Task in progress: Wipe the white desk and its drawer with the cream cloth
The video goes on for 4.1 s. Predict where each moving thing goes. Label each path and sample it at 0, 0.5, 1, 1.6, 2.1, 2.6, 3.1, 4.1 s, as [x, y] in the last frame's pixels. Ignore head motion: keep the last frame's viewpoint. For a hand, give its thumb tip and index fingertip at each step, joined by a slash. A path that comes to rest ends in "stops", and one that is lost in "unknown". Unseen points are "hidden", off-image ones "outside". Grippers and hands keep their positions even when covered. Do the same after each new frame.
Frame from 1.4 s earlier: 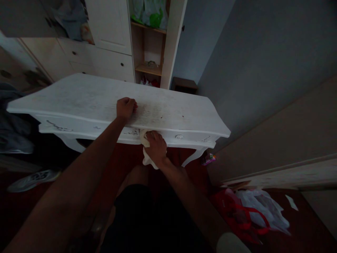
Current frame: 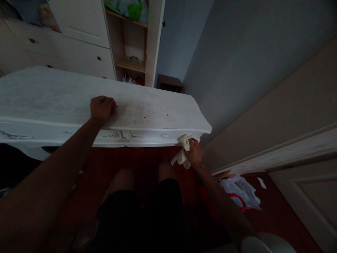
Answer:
cream cloth: [184, 150] [195, 142] [185, 127] [173, 111] stops
right hand: [186, 147]/[187, 140] [197, 138]/[204, 130] unknown

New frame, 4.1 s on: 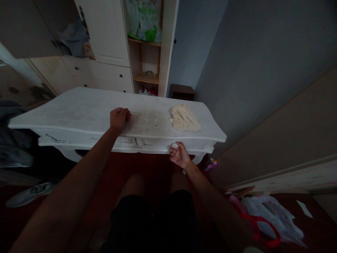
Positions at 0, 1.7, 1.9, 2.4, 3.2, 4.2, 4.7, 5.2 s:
cream cloth: [184, 118] [184, 118] [184, 118] [191, 121] [158, 162] [157, 164] [157, 160] [155, 172]
white desk drawer: [174, 145] [175, 171] [175, 170] [178, 171] stops
right hand: [176, 143]/[172, 147] [179, 201]/[172, 205] [179, 201]/[171, 205] [179, 201]/[171, 203] stops

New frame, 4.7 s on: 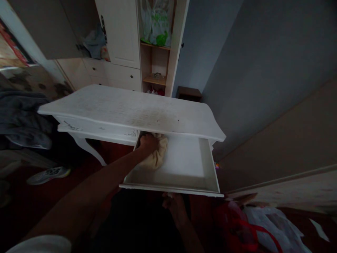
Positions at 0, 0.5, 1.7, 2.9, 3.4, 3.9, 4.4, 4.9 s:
cream cloth: [156, 154] [153, 164] [154, 157] [163, 162] [156, 163] [148, 157] [152, 148] [161, 141]
left hand: [158, 141]/[153, 142] [164, 158]/[170, 145] [180, 142]/[179, 136] [206, 185]/[204, 186] [187, 185]/[186, 187] [149, 177]/[158, 169] [153, 150]/[155, 146] [157, 143]/[157, 135]
right hand: [172, 191]/[166, 192] [172, 191]/[166, 192] [172, 191]/[165, 193] [171, 192]/[165, 200] [171, 193]/[165, 198] [171, 193]/[166, 195] stops

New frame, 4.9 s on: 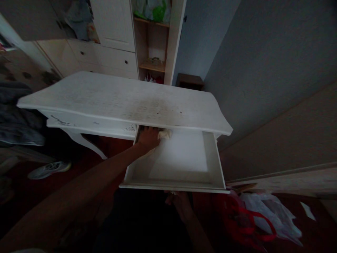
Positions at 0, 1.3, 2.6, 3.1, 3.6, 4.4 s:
cream cloth: [162, 135] [161, 140] [190, 152] [187, 157] [157, 164] [146, 146]
left hand: [158, 138]/[157, 129] [174, 133]/[173, 131] [200, 166]/[210, 162] [200, 182]/[207, 181] [161, 175]/[165, 162] [142, 136]/[148, 124]

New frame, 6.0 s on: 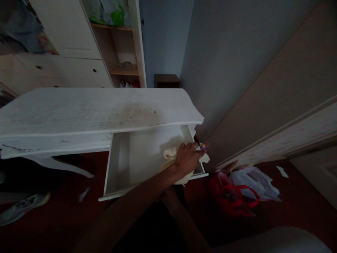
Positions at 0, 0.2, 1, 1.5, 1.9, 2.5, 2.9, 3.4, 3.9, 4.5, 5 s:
cream cloth: [176, 160] [176, 148] [170, 155] [153, 161] [138, 158] [140, 159] [148, 151] [164, 144] [167, 155] [159, 158] [127, 171]
left hand: [197, 155]/[205, 151] [188, 137]/[193, 134] [176, 137]/[176, 136] [164, 149]/[158, 138] [135, 139]/[137, 132] [138, 138]/[142, 134] [161, 132]/[163, 129] [179, 131]/[180, 129] [183, 147]/[185, 143] [177, 175]/[186, 169] [137, 171]/[146, 159]

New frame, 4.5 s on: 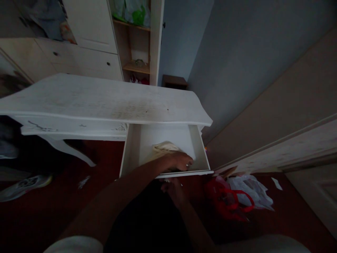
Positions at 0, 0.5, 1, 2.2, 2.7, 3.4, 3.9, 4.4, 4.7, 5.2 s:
cream cloth: [167, 152] [137, 160] [142, 152] [141, 100] [139, 100] [136, 102] [136, 101] [136, 101] [136, 101] [132, 132]
white desk drawer: [164, 151] [166, 151] [167, 152] [167, 152] [166, 152] [166, 139] [164, 131] stops
left hand: [184, 169]/[192, 165] [147, 161]/[155, 151] [145, 141]/[148, 131] [145, 100]/[144, 88] unknown
right hand: [169, 177]/[164, 176] [169, 177]/[165, 178] [169, 177]/[164, 179] [169, 177]/[163, 180] [172, 177]/[166, 180] [168, 143]/[165, 147] [166, 128]/[163, 131] [165, 128]/[163, 137] [187, 110]/[187, 114] [194, 107]/[194, 109]

